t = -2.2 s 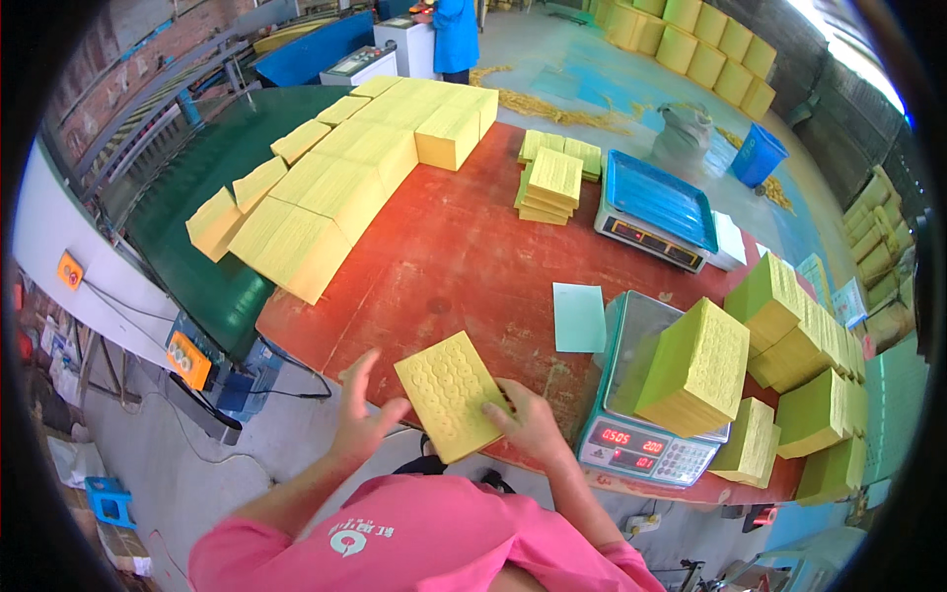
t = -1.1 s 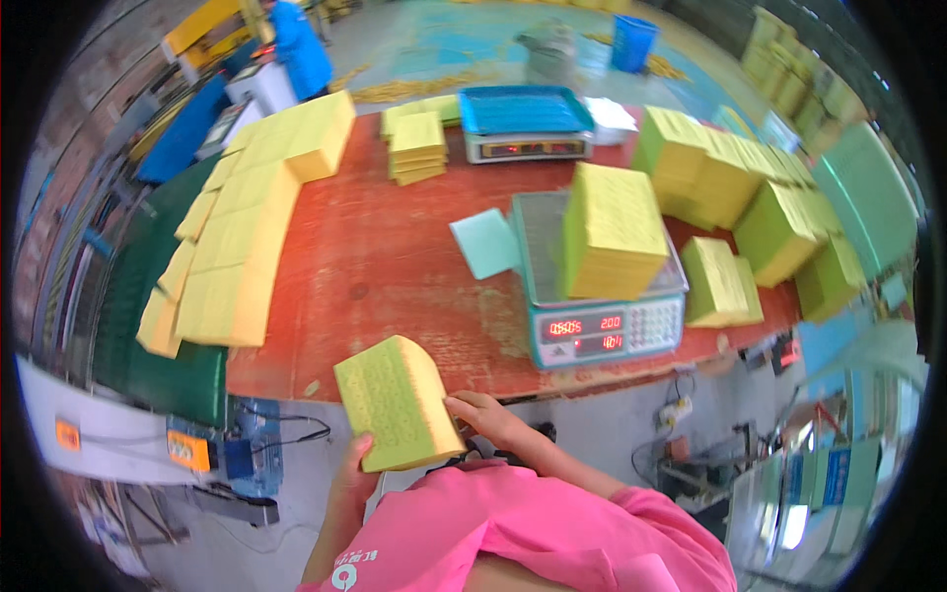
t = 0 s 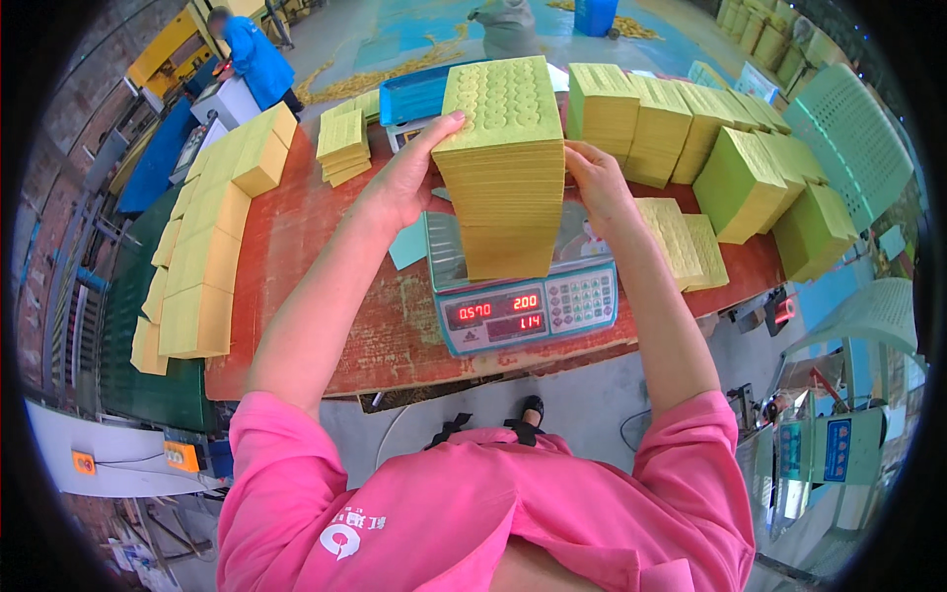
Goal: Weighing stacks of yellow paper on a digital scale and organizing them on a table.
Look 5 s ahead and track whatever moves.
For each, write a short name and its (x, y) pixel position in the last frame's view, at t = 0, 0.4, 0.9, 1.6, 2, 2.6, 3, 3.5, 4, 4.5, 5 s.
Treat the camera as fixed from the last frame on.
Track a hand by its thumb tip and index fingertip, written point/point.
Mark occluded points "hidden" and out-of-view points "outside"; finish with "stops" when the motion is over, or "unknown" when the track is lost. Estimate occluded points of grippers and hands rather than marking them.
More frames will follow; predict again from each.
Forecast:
thin bunch of yellow sheets: hidden hidden hidden hidden hidden hidden hidden hidden (534, 90) (701, 245) (697, 248)
left hand: (458, 110)/(468, 131) (462, 119)/(470, 144) (449, 159)/(464, 152) (361, 287)/(399, 267) (406, 356)/(429, 349) (433, 333)/(450, 334) (500, 161)/(498, 122) (500, 125)/(500, 105) (499, 125)/(505, 112) (661, 315)/(674, 279) (669, 295)/(684, 253)
right hand: (558, 150)/(545, 148) (560, 157)/(548, 153) (567, 152)/(550, 147) (619, 218)/(599, 203) (637, 259)/(614, 249) (640, 290)/(622, 281) (612, 301)/(594, 295) (617, 294)/(603, 290) (629, 272)/(609, 272) (719, 271)/(717, 244) (710, 253)/(711, 233)

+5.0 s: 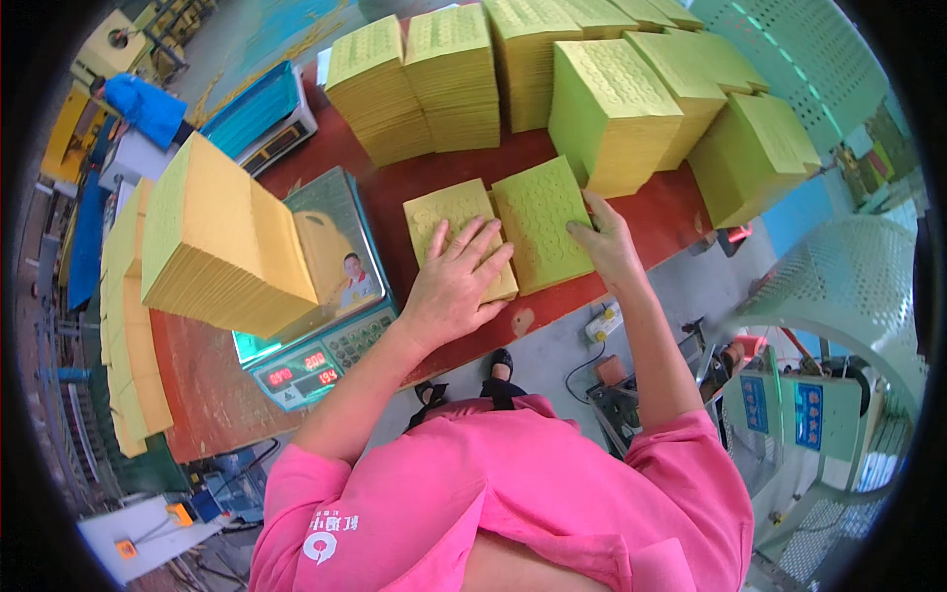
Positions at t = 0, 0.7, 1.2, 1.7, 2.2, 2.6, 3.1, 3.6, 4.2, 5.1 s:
thin bunch of yellow sheets: (545, 225) (521, 239) (521, 239) (521, 239) (521, 239) (521, 239) (521, 239) (521, 239) (521, 239) hidden
loose yellow paper sheet: (166, 215) (160, 208) (156, 204) (205, 154) (184, 202) (180, 203) (182, 208) (168, 211) (157, 277) (549, 221)
left hand: (500, 305)/(508, 248) (436, 394)/(431, 369) (178, 286)/(157, 261) (147, 189)/(154, 179) (147, 250)/(153, 234) (145, 244)/(147, 235) (154, 258)/(151, 253) (182, 269)/(170, 230) (186, 333)/(174, 312) (483, 314)/(484, 282)
right hand: (567, 227)/(571, 195) (537, 246)/(530, 216) (397, 325)/(381, 310) (383, 327)/(372, 317) (357, 310)/(346, 302) (358, 306)/(348, 298) (362, 308)/(353, 300) (369, 313)/(358, 306) (320, 288)/(296, 276) (570, 216)/(566, 192)

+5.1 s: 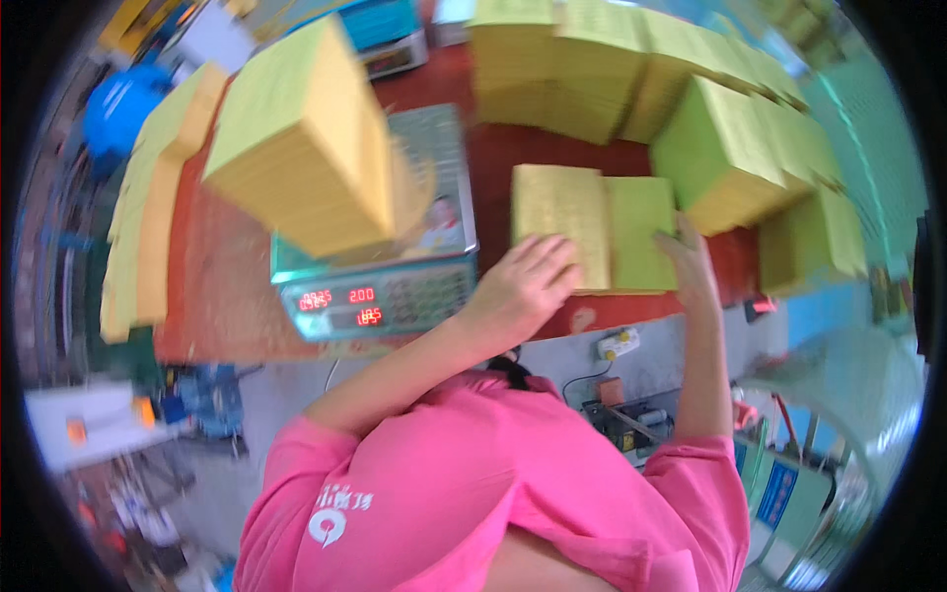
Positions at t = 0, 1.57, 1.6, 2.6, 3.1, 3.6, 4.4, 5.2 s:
thin bunch of yellow sheets: hidden (286, 74) (286, 73) (285, 75) (410, 196) (659, 235) (636, 229) (640, 229)
left hand: (559, 301)/(575, 270) (273, 138)/(276, 111) (272, 138)/(275, 112) (244, 111)/(249, 110) (420, 321)/(417, 305) (568, 305)/(599, 248) (571, 311)/(589, 264) (264, 255)/(243, 210)
right hand: (658, 236)/(659, 212) (606, 257)/(606, 231) (603, 258)/(603, 232) (552, 260)/(546, 234) (526, 246)/(486, 206) (686, 264)/(693, 227) (666, 254)/(676, 220) (655, 262)/(662, 232)

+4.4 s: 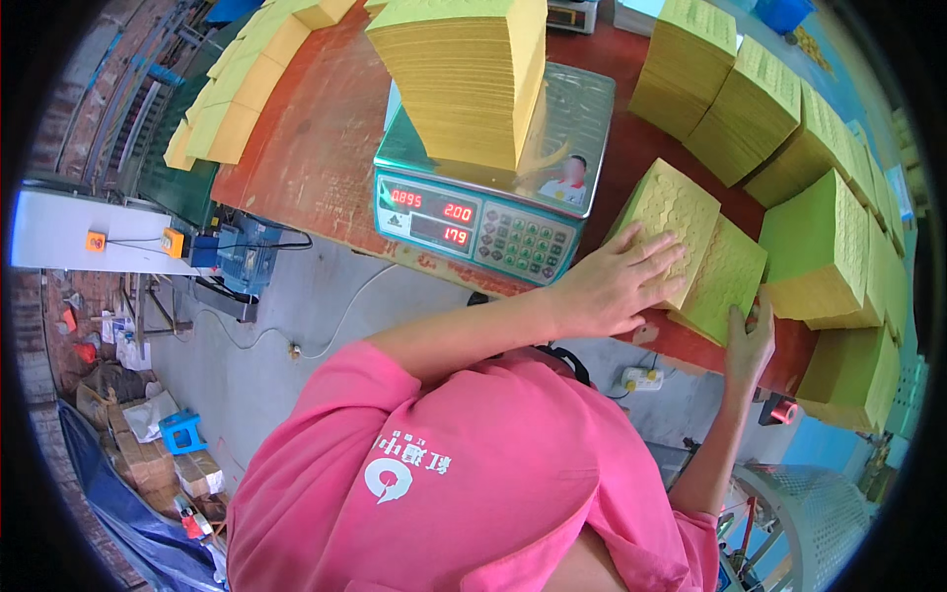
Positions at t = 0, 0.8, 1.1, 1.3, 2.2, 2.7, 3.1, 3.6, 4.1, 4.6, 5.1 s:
yellow paper stack: (456, 47) (456, 47) (456, 47) (460, 37) (486, 99) (729, 318) (817, 379) (859, 412) (864, 384) (864, 374) hidden
yellow paper stack: (473, 130) (473, 130) (473, 130) (461, 136) (486, 203) (691, 401) (762, 424) (812, 438) (812, 410) hidden hidden
left hand: (640, 322)/(679, 285) (399, 121)/(398, 69) (381, 37)/(413, 29) (412, 66)/(439, 63) (412, 40)/(460, 64) (695, 230)/(694, 248) (826, 365)/(812, 359) (823, 394)/(863, 348) (803, 402)/(841, 407) (791, 429)/(839, 422) (499, 295)/(498, 248)
right hand: (739, 314)/(761, 289) (734, 314)/(752, 290) (590, 129)/(595, 103) (535, 89)/(542, 70) (527, 218)/(511, 206) (691, 394)/(691, 356) (771, 411)/(767, 393) (751, 417)/(749, 403) (766, 394)/(751, 390) (753, 402)/(743, 404) (551, 289)/(535, 306)

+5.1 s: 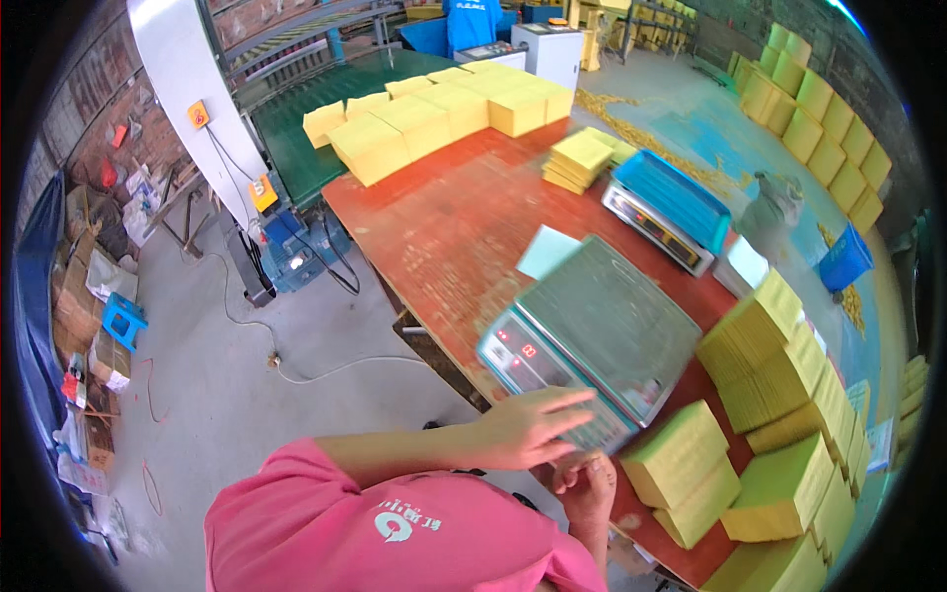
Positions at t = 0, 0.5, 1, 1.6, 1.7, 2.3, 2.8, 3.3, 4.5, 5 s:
yellow paper stack: (518, 111) (518, 111) (518, 111) (525, 124) (529, 127) (521, 133) (520, 140) (471, 196) (414, 299) (410, 302)
yellow paper stack: (550, 98) (550, 98) (550, 98) (550, 98) (550, 98) (551, 101) (557, 107) (521, 156) (472, 205) (472, 205)
left hand: (568, 451)/(591, 420) (441, 281)/(450, 260) (444, 137)/(448, 136) (513, 113)/(506, 109) (516, 116)/(508, 113) (549, 92)/(549, 80) (568, 105)/(568, 100) (531, 146)/(532, 133) (400, 267)/(410, 261) (388, 266)/(406, 266)
right hand: (596, 461)/(575, 468) (450, 322)/(441, 329) (437, 259)/(431, 262) (434, 251)/(434, 245) (434, 250)/(433, 243) (424, 270)/(431, 265) (423, 258)/(433, 252) (438, 252)/(439, 247) (427, 312)/(444, 303) (405, 340)/(401, 333)

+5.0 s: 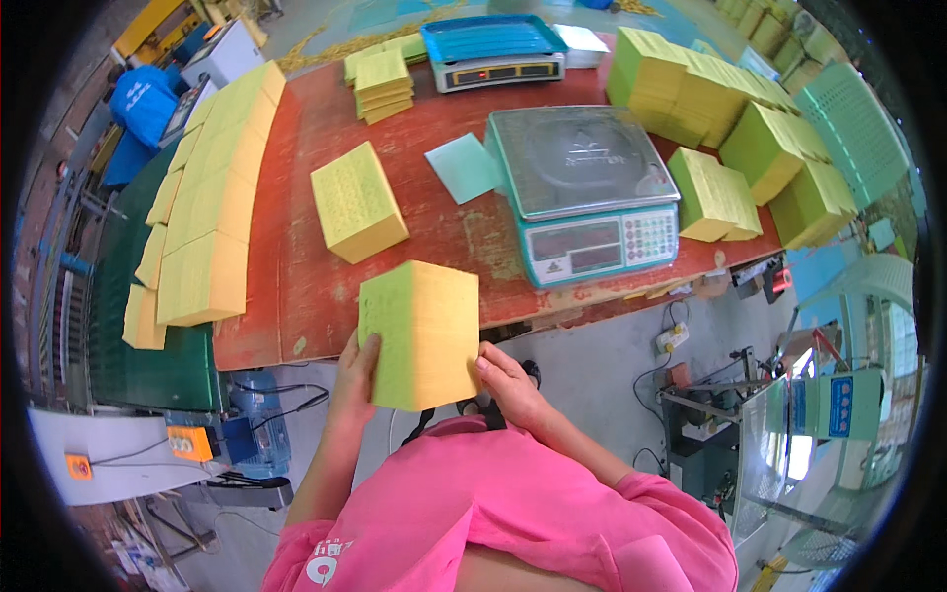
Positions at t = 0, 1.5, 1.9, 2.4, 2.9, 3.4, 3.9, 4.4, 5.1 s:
yellow paper stack: (420, 334) (582, 153) stops
yellow paper stack: (358, 203) (357, 209) (389, 251) (389, 307) (396, 312) (399, 332) (409, 304) (597, 64) (591, 80)
left hand: (378, 335)/(380, 315) (394, 186)/(333, 166) (416, 281)/(413, 218) (395, 369)/(360, 340) (375, 357)/(406, 336) (394, 364)/(373, 350) (372, 364)/(389, 330) (564, 29)/(565, 56) (552, 49)/(546, 75)
right hand: (477, 359)/(460, 361) (612, 181)/(606, 140) (473, 256)/(453, 216) (413, 276)/(405, 252) (426, 298)/(425, 270) (435, 337)/(432, 300) (489, 287)/(476, 274) (646, 88)/(624, 91) (628, 108)/(610, 106)

